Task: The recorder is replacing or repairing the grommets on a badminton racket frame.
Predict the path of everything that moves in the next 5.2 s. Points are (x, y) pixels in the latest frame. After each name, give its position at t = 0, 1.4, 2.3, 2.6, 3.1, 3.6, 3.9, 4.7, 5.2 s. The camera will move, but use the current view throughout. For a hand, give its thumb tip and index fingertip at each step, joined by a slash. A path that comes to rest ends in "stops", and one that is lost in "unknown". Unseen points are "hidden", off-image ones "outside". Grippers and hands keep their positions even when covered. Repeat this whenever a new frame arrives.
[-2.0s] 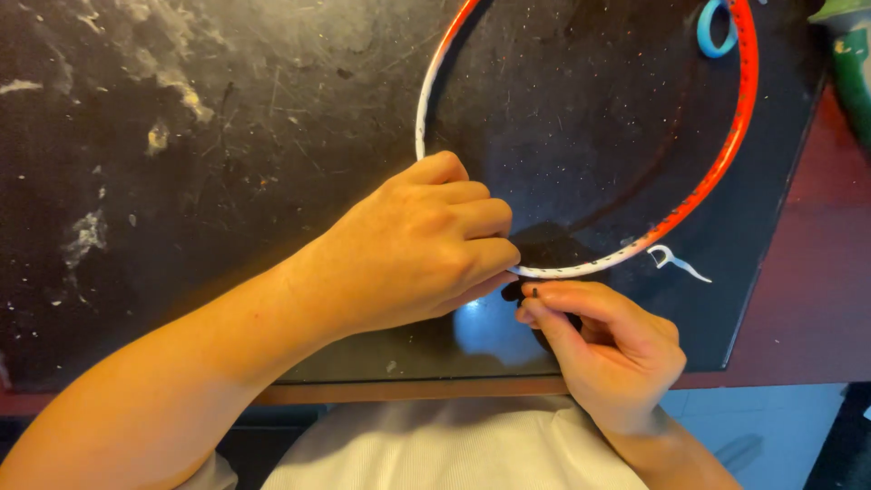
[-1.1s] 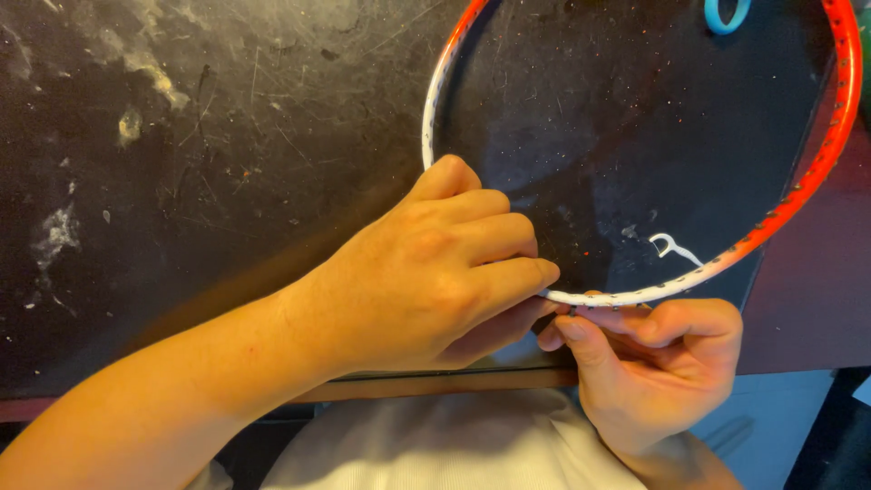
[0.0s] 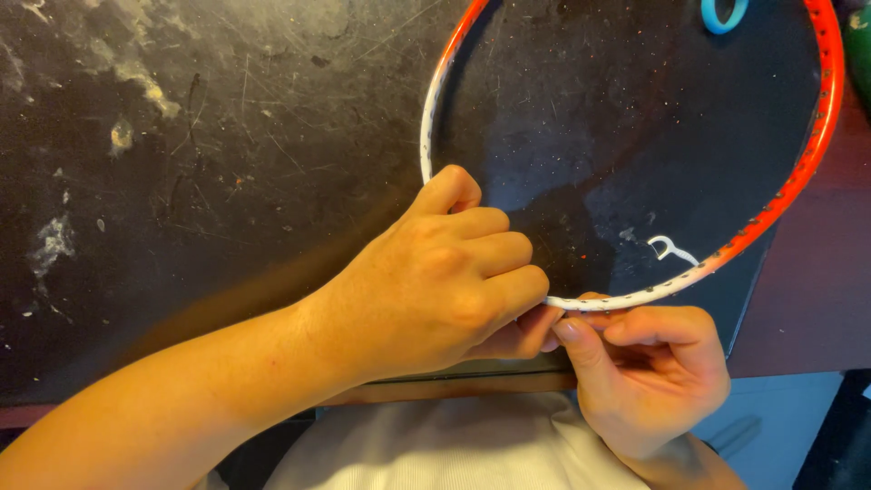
red and white badminton racket frame: (781, 204) (774, 198) (785, 199) (781, 198) (788, 197) (784, 196) (777, 197) (784, 205) (804, 210)
white dental floss pick: (679, 253) (679, 253) (679, 253) (679, 253) (679, 253) (679, 253) (679, 253) (673, 253) (673, 281)
left hand: (549, 314)/(498, 305) (546, 310)/(496, 297) (548, 318)/(505, 302) (547, 317)/(506, 300) (548, 316)/(508, 304) (541, 321)/(508, 305) (542, 331)/(513, 304) (555, 330)/(500, 308) (564, 320)/(500, 310)
right hand: (568, 327)/(619, 327) (561, 320)/(594, 289) (565, 308)/(581, 305) (564, 304)/(581, 302) (578, 320)/(610, 285) (571, 315)/(601, 289) (568, 309)/(594, 291) (706, 253)/(724, 251) (683, 284)/(704, 267)

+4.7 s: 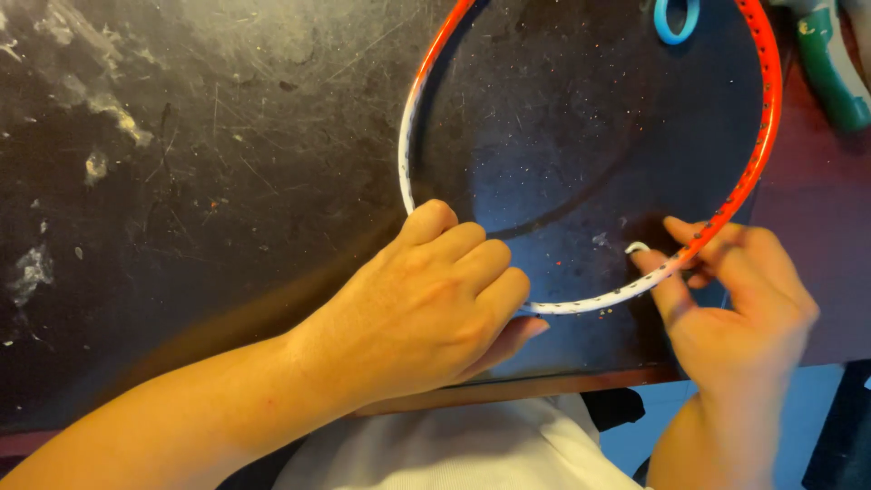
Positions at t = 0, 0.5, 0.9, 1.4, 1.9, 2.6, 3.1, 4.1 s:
red and white badminton racket frame: (736, 201) (753, 206) (760, 211) (761, 215) (760, 211) (762, 206) (760, 202) (768, 203)
white dental floss pick: (645, 249) (647, 276) (643, 284) (595, 388) (570, 358) (564, 334) (607, 375) (598, 368)
left hand: (536, 330)/(482, 313) (543, 320)/(482, 315) (551, 324)/(485, 316) (539, 331)/(483, 316) (538, 325)/(490, 319) (539, 326)/(492, 319) (540, 329)/(492, 320) (535, 341)/(518, 322)
right hand: (676, 248)/(692, 245) (657, 278)/(675, 261) (655, 296)/(678, 274) (576, 379)/(627, 392) (537, 362)/(576, 378) (538, 343)/(558, 331) (567, 337)/(582, 321) (570, 343)/(586, 329)

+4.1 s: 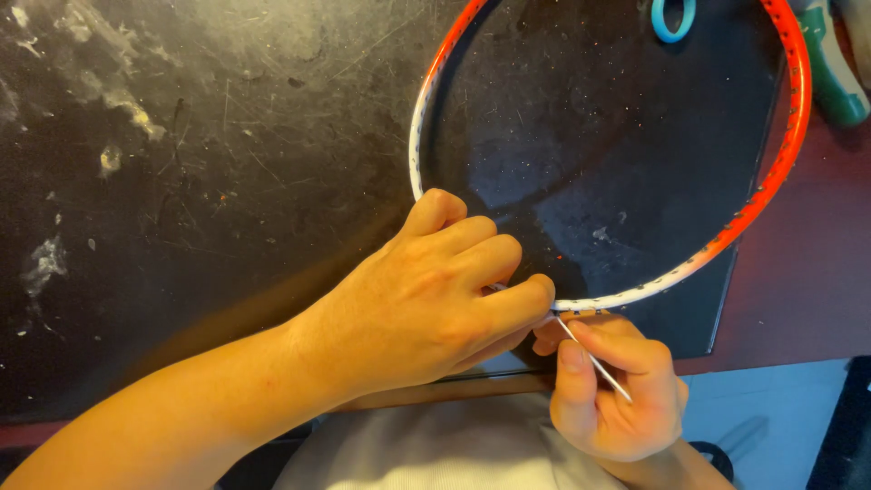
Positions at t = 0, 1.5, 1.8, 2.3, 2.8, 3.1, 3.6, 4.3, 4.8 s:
red and white badminton racket frame: (765, 195) (757, 198) (754, 202) (756, 198) (740, 194) (732, 198) (730, 196) (726, 198) (738, 199)
white dental floss pick: (596, 362) (581, 367) (579, 363) (606, 370) (603, 351) (586, 346) (559, 328) hidden hidden
left hand: (533, 336)/(516, 316) (544, 336)/(499, 320) (544, 325)/(502, 316) (545, 327)/(533, 294) (549, 319)/(515, 306) (549, 326)/(510, 316) (555, 337)/(510, 320) (546, 346)/(559, 292) (548, 343)/(564, 296)
right hand: (571, 339)/(587, 325) (561, 329)/(576, 324) (562, 331)/(581, 325) (581, 339)/(600, 339) (576, 320)/(600, 319) (567, 323)/(575, 317) (556, 329)/(548, 324) (559, 329)/(545, 320) (579, 331)/(544, 340)

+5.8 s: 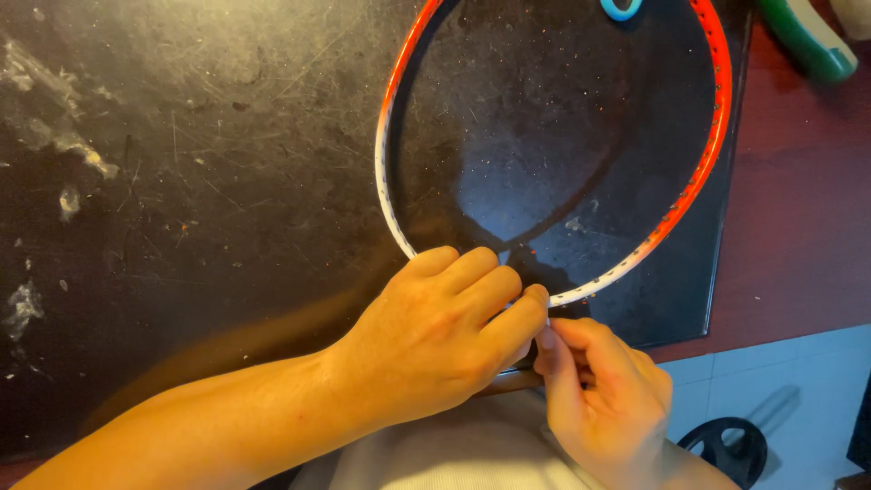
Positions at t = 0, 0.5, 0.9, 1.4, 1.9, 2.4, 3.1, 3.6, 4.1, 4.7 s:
red and white badminton racket frame: (691, 191) (683, 190) (711, 193) (669, 196) (667, 198) (675, 202) (677, 196) (691, 292) (666, 316) (617, 126)
white dental floss pick: (548, 324) (556, 312) (561, 303) (578, 327) (573, 338) hidden hidden hidden hidden hidden
left hand: (533, 358)/(533, 300) (516, 341)/(536, 287) (527, 356)/(556, 295) (505, 321)/(488, 312) (504, 318)/(473, 320) (503, 323)/(470, 333) (505, 361)/(494, 351) (506, 473)/(498, 450) (501, 483)/(497, 476) (489, 359)/(484, 354)
right hand: (545, 330)/(549, 322) (550, 329)/(535, 329) (568, 313)/(562, 294) (564, 322)/(553, 305) (538, 326)/(540, 316) (693, 242)/(694, 244) (655, 145)/(649, 161) (676, 231)/(663, 237) (643, 286)/(633, 287) (580, 72)/(586, 85)

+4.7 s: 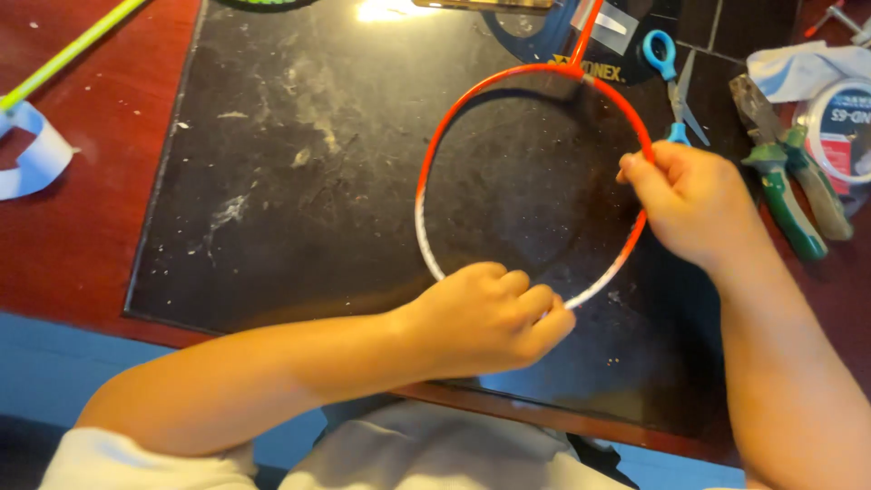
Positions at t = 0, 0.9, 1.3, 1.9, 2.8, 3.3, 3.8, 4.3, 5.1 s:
red and white badminton racket frame: (649, 193) (636, 204) (628, 196) stops
white dental floss pick: hidden (645, 263) (627, 294) (618, 303) (605, 307) (587, 291) (610, 315) (606, 317) hidden
left hand: (534, 325)/(534, 315) (549, 319)/(536, 295) (544, 298)/(534, 289) (556, 286)/(533, 284) (556, 286)/(527, 291) (559, 294)/(539, 290) (560, 297)/(549, 281) (551, 297)/(553, 272) (563, 291)/(549, 277)
right hand: (629, 164)/(631, 177) (668, 256)/(663, 249) (595, 284)/(601, 261) (598, 299)/(592, 284) (582, 311)/(589, 290) (588, 298)/(597, 280) (582, 300)/(589, 293) (580, 295)/(588, 293) (586, 296)/(592, 283)

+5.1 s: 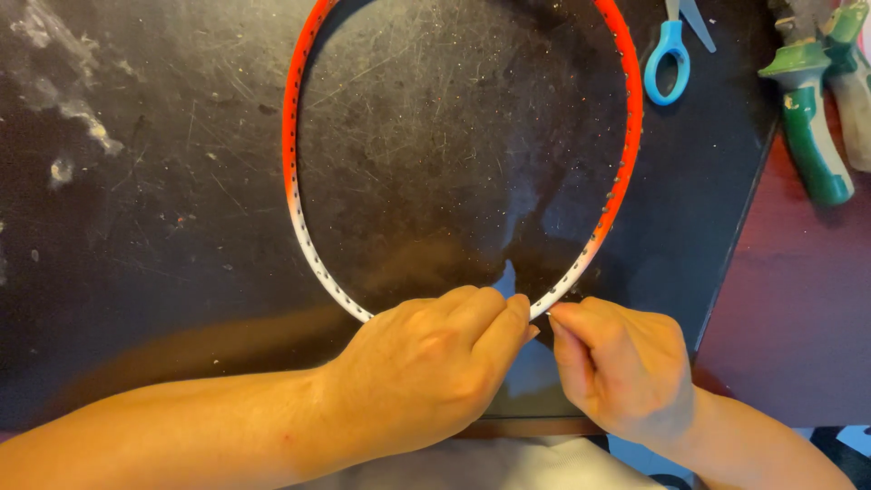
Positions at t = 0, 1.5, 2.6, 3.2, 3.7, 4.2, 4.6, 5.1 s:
white dental floss pick: hidden (562, 326) (584, 322) (582, 343) (585, 353) (583, 352) (597, 340) (559, 341)
left hand: (527, 346)/(507, 321) (523, 354)/(526, 303) (515, 353)/(522, 305) (506, 355)/(510, 327) (512, 354)/(518, 309) (512, 338)/(500, 333) (511, 345)/(512, 317) (528, 336)/(482, 350)
right hand: (558, 314)/(566, 306) (585, 328)/(575, 322) (606, 308)/(561, 347) (576, 334)/(555, 342) (551, 323)/(553, 319) (545, 319)/(542, 313) (558, 321)/(547, 326) (552, 354)/(548, 346)

